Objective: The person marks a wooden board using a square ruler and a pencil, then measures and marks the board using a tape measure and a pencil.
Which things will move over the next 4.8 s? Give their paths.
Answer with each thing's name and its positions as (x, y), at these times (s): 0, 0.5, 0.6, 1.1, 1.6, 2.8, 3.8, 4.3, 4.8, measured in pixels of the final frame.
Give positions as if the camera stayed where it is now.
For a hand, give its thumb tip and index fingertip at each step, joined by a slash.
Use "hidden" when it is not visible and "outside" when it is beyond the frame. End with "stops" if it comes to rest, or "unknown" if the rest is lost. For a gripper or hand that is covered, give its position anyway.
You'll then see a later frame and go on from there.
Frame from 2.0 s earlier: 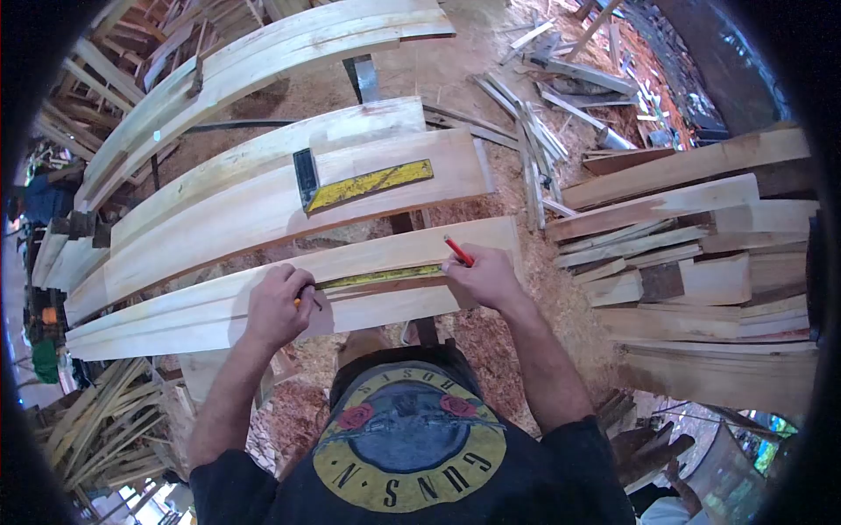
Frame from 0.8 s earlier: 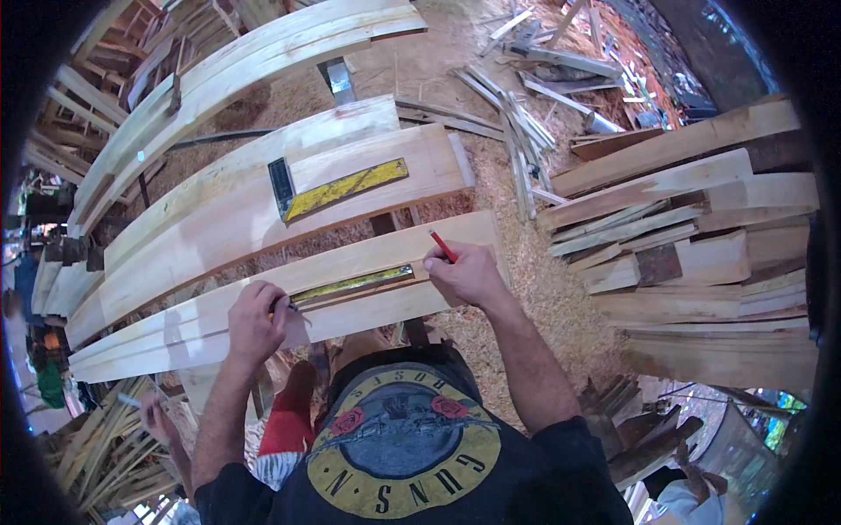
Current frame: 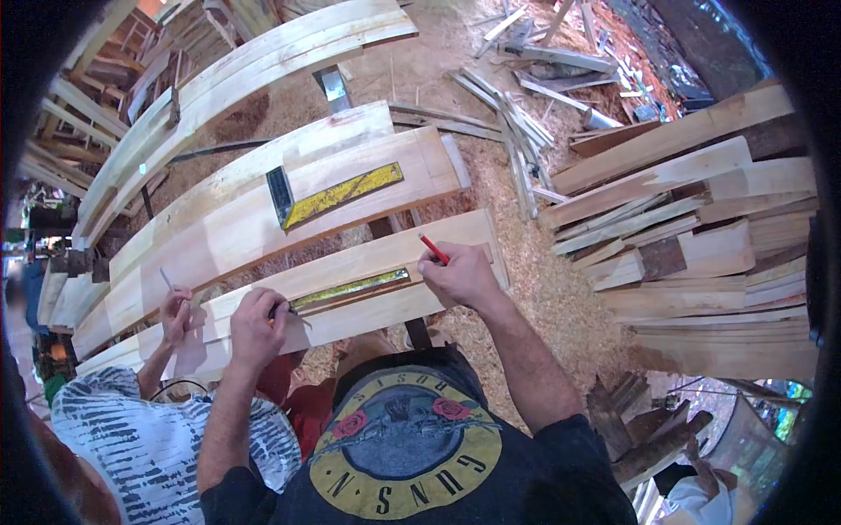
yellow tape measure: (342, 290) (342, 291) (341, 291) (338, 292) (339, 292) (357, 296) (376, 279) stops
red carpenter pencil: (434, 249) (424, 252) (423, 251) (420, 252) (419, 252) (381, 284) (433, 256) (441, 249) (444, 247)
left hand: (282, 306)/(279, 303) (284, 307)/(280, 306) (284, 307)/(280, 305) (283, 308)/(280, 305) (284, 308)/(280, 304) (341, 303)/(333, 299) (268, 312)/(262, 310) (275, 311)/(269, 309) (278, 310)/(271, 311)
right hand: (422, 263)/(427, 264) (410, 269)/(428, 268) (408, 268)/(428, 268) (406, 269)/(429, 269) (406, 269)/(430, 269) (402, 289)/(394, 278) (436, 267)/(438, 256) (447, 260)/(450, 253) (449, 256)/(453, 250)

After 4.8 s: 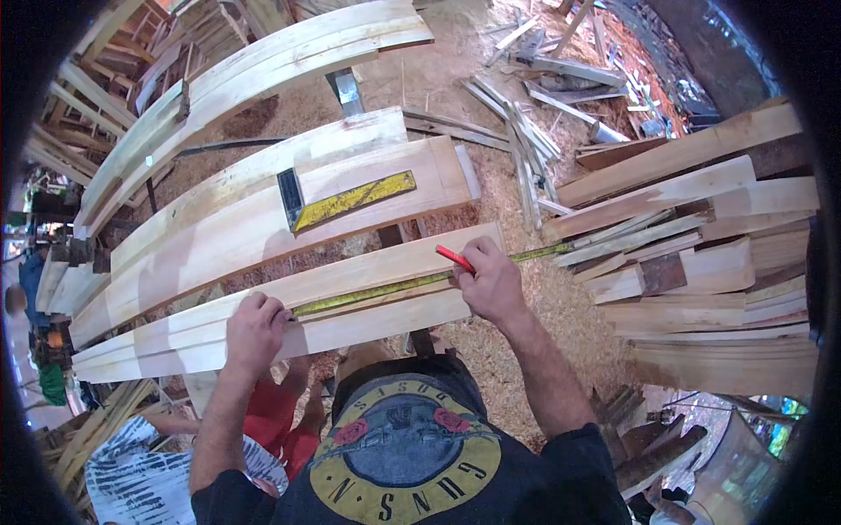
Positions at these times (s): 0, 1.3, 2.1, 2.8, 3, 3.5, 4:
yellow tape measure: (392, 287) (383, 288) (375, 291) stops
red carpenter pencil: (456, 259) (458, 258) (444, 287) (430, 307) stops
right hand: (461, 268)/(464, 262) (459, 269)/(463, 257) (404, 287)/(405, 282) (400, 296)/(398, 294) stops

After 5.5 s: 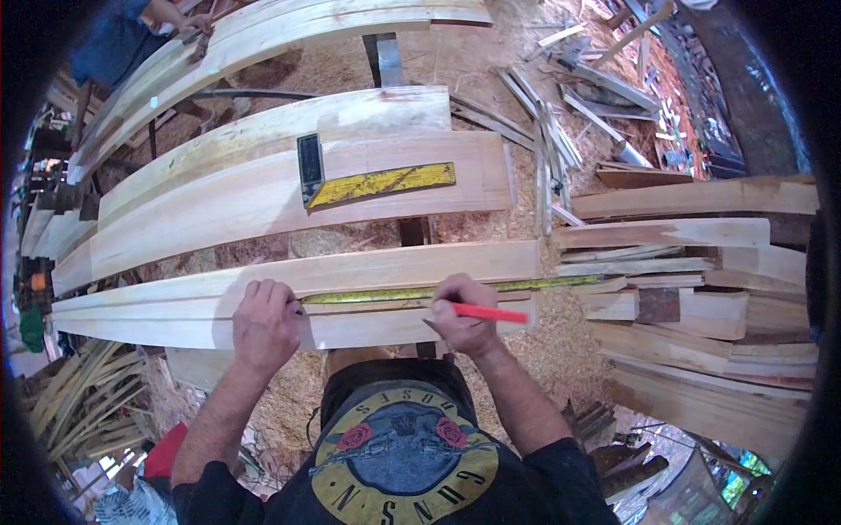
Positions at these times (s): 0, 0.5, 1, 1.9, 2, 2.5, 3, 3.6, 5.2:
red carpenter pencil: (481, 312) (503, 328) (494, 325) (479, 323) (479, 324) (481, 323) (481, 325) (480, 325) (462, 327)
right hand: (439, 303)/(441, 298) (464, 308)/(467, 301) (463, 310)/(463, 303) (450, 307)/(455, 302) (450, 305)/(453, 301) (449, 306)/(453, 303) (448, 307)/(453, 303) (449, 306)/(451, 305) (430, 305)/(430, 305)

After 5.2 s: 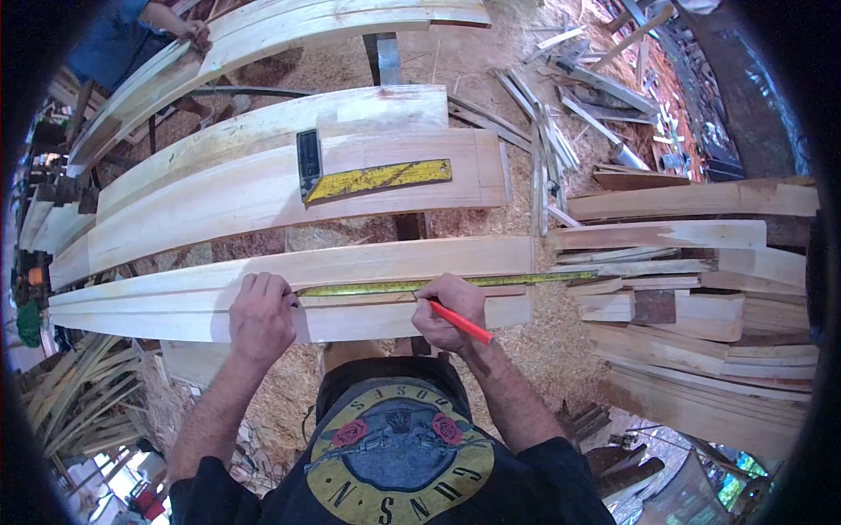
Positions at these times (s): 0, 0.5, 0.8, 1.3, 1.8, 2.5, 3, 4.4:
yellow tape measure: (394, 286) (394, 286) (393, 286) (393, 286) (393, 286) (408, 285) (416, 284) (418, 289)
red carpenter pencil: (456, 320) (456, 320) (455, 320) (454, 320) (454, 321) (517, 282) (537, 319) (507, 283)
right hand: (424, 298)/(424, 297) (423, 298)/(424, 299) (424, 298)/(425, 299) (425, 300)/(425, 300) (425, 299)/(425, 300) (497, 270)/(485, 264) (522, 294)/(506, 285) (511, 294)/(510, 275)

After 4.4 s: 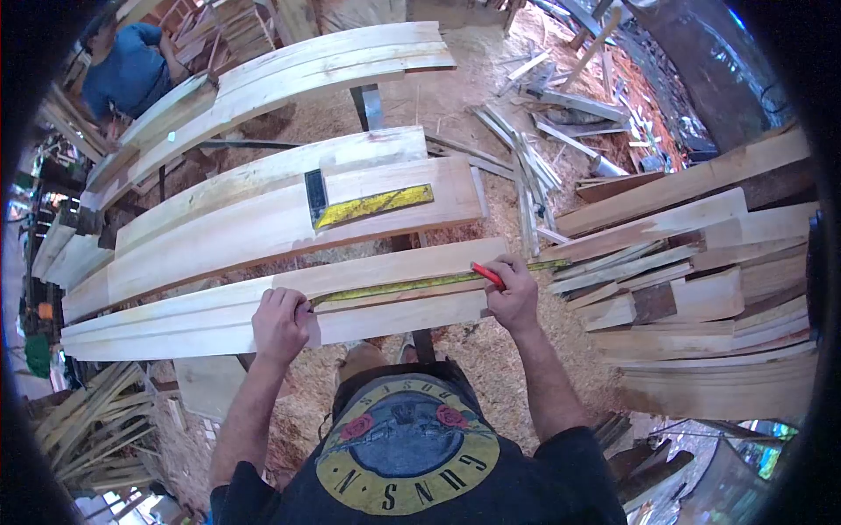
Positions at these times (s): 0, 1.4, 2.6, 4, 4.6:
yellow tape measure: (413, 285) (410, 283) (409, 285) (405, 290) (317, 222)
red carpenter pencil: (488, 274) (491, 276) (491, 275) (563, 344) (511, 385)
left hand: (302, 307)/(302, 304) (303, 305)/(301, 304) (302, 306)/(300, 303) (315, 333)/(310, 329) (276, 335)/(276, 332)
right hand: (493, 284)/(489, 266) (490, 276)/(491, 268) (490, 276)/(491, 268) (511, 347)/(505, 324) (451, 393)/(441, 386)

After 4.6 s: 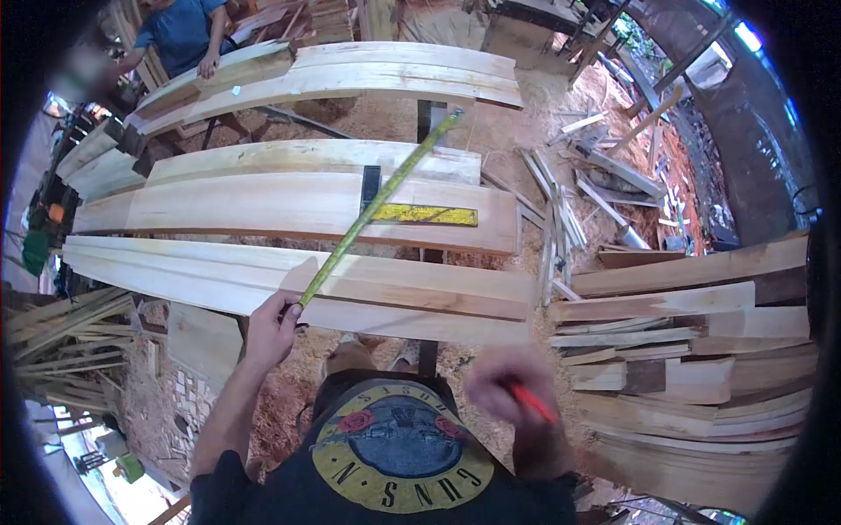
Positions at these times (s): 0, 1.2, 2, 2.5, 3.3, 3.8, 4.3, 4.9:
yellow tape measure: (368, 214) (331, 291) (347, 290) (346, 288) (333, 281) (332, 282) stops
red carpenter pencil: (528, 399) (497, 318) (452, 274) (445, 270) (465, 258) (507, 328) (434, 335) (437, 331)
left hand: (296, 307)/(296, 306) (227, 275)/(231, 273) (235, 274)/(237, 272) (234, 274)/(236, 272) (234, 272)/(236, 270) (234, 273)/(235, 272) (238, 275)/(240, 274) (241, 278)/(244, 275)
right hand: (472, 397)/(465, 388) (475, 317)/(476, 314) (447, 291)/(447, 289) (443, 293)/(440, 288) (452, 284)/(448, 284) (499, 327)/(503, 312) (435, 347)/(455, 308) (435, 343)/(453, 309)

